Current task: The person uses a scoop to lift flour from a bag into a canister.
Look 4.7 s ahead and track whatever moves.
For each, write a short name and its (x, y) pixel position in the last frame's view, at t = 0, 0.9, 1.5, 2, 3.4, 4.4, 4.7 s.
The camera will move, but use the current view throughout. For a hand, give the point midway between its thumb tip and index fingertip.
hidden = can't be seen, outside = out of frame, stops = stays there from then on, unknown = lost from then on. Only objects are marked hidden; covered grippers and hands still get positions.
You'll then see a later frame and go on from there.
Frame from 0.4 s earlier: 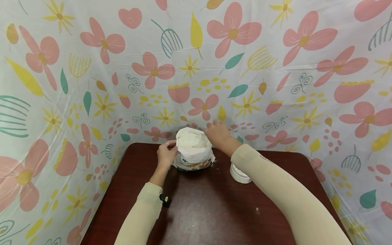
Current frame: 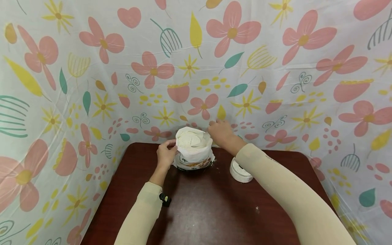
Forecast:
clear plastic scoop: (205, 137) (206, 136) (207, 138) (210, 139) (241, 144) (257, 163) (258, 164)
right hand: (218, 135) (224, 135) (228, 139) (231, 142) (265, 151) (280, 165) (279, 165)

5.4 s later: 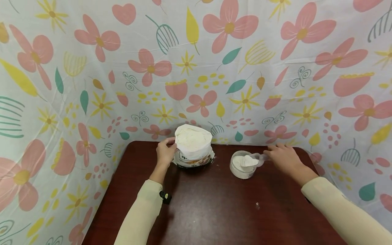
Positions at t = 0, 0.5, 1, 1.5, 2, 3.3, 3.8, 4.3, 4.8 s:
clear plastic scoop: (256, 160) (255, 159) (255, 157) (256, 154) (257, 153) (254, 155) (247, 144) (232, 134) (223, 130)
right hand: (274, 157) (272, 153) (271, 150) (273, 147) (276, 149) (276, 163) (270, 153) (257, 136) (243, 127)

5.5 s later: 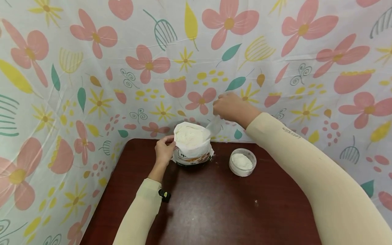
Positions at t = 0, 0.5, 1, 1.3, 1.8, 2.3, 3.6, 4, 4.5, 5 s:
clear plastic scoop: (214, 127) (211, 130) (209, 132) (207, 132) (204, 133) (203, 135) (198, 136) (199, 136) (202, 136) (202, 135)
right hand: (228, 117) (223, 116) (222, 124) (220, 127) (219, 131) (216, 134) (210, 135) (212, 136) (216, 136) (220, 136)

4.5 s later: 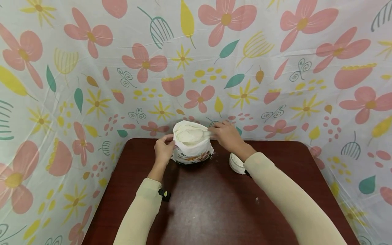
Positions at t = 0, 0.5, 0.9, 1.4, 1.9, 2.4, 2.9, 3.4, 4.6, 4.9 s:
clear plastic scoop: (201, 135) (202, 134) (202, 132) (208, 132) (218, 134) (231, 139) (247, 147) (258, 154) (262, 155) (262, 154)
right hand: (215, 134) (219, 135) (222, 134) (229, 136) (239, 138) (256, 144) (272, 153) (281, 157) (281, 151) (280, 149)

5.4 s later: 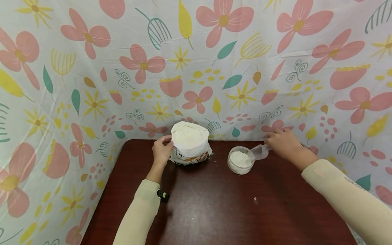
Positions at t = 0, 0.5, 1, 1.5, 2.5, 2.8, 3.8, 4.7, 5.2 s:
clear plastic scoop: (259, 152) (259, 151) (257, 151) (255, 148) (254, 155) (252, 155) (242, 147) (221, 131) (214, 125)
right hand: (276, 145) (276, 142) (273, 142) (273, 140) (276, 156) (274, 160) (264, 155) (243, 133) (235, 122)

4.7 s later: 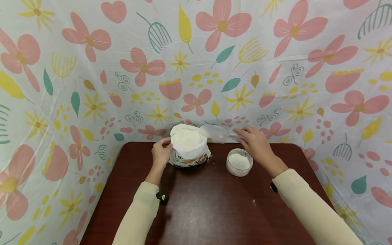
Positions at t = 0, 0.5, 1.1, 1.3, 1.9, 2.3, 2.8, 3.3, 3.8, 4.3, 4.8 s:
clear plastic scoop: (220, 133) (213, 127) (207, 130) (207, 130) (204, 129) (203, 132) (201, 134) (200, 135) (199, 135) (197, 137) (195, 137)
right hand: (241, 135) (233, 125) (224, 123) (222, 122) (212, 117) (214, 122) (215, 127) (214, 130) (214, 132) (212, 135) (209, 136)

